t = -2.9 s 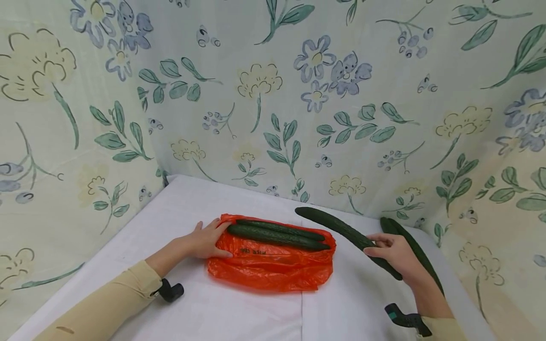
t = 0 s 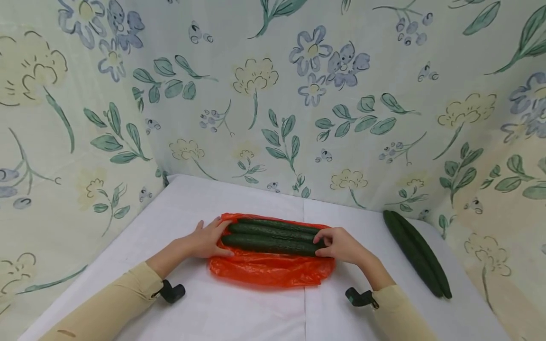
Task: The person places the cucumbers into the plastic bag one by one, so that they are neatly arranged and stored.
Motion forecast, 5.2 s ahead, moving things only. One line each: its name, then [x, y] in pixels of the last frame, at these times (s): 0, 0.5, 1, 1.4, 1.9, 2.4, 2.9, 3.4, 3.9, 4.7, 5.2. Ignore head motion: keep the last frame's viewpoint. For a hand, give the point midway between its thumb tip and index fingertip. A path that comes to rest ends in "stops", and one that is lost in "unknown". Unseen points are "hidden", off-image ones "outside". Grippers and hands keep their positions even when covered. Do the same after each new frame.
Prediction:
long dark green cucumber: [413, 255] [413, 255] [413, 255] [413, 255] [413, 255] [413, 255] [413, 255] [413, 255] [410, 253] [402, 253] [403, 254]
right hand: [318, 250] [331, 254] [333, 259] [336, 258] [350, 251] [377, 243] [405, 243] [424, 251] [428, 256] [419, 259] [417, 263]

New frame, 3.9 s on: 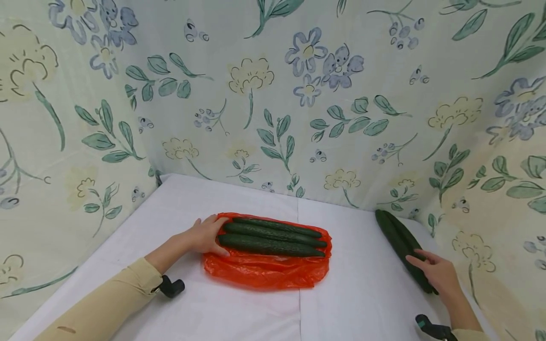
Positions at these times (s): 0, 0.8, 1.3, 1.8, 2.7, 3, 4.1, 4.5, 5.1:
long dark green cucumber: [402, 251] [394, 251] [395, 252] [394, 252] [384, 243] [378, 240] [330, 226] [310, 225] [287, 228]
right hand: [419, 254] [410, 257] [408, 261] [408, 261] [399, 252] [393, 248] [348, 238] [331, 236] [309, 233]

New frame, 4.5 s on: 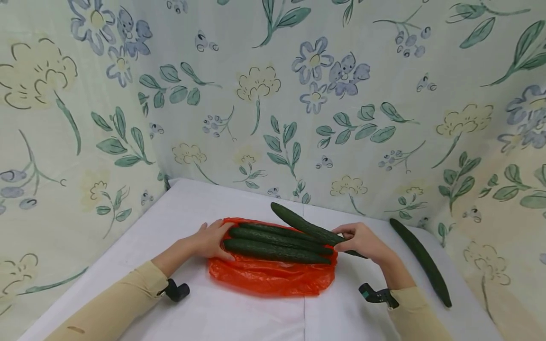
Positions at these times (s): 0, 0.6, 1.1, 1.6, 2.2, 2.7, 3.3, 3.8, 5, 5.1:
long dark green cucumber: [315, 231] [292, 233] [287, 231] stops
right hand: [336, 243] [314, 239] [308, 235] [306, 235] [303, 231] [318, 226] [350, 223] [378, 227] [429, 246] [433, 247]

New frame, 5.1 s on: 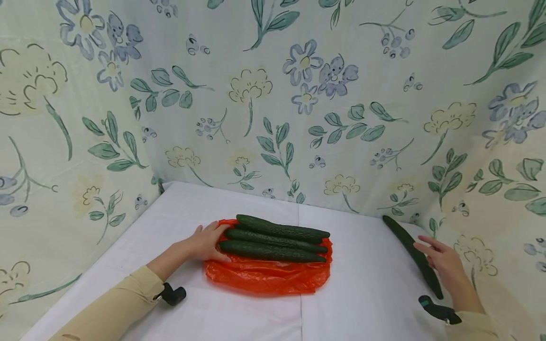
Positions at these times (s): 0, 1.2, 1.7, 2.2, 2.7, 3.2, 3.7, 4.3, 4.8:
long dark green cucumber: [418, 255] [417, 254] [418, 254] [419, 254] [419, 254] [417, 253] [414, 251] [400, 240] [385, 229]
right hand: [423, 242] [432, 263] [430, 264] [432, 264] [433, 266] [433, 266] [430, 261] [416, 249] [400, 239]

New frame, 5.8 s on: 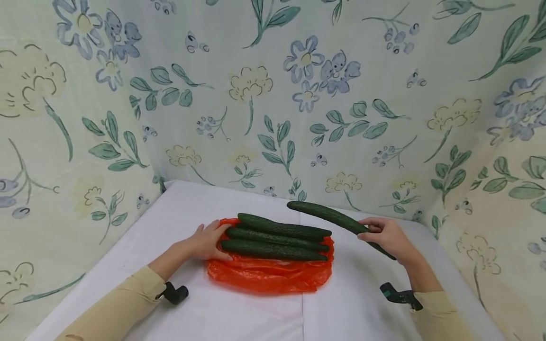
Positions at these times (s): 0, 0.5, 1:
long dark green cucumber: [346, 222] [317, 224] [288, 231]
right hand: [362, 230] [336, 233] [310, 235]

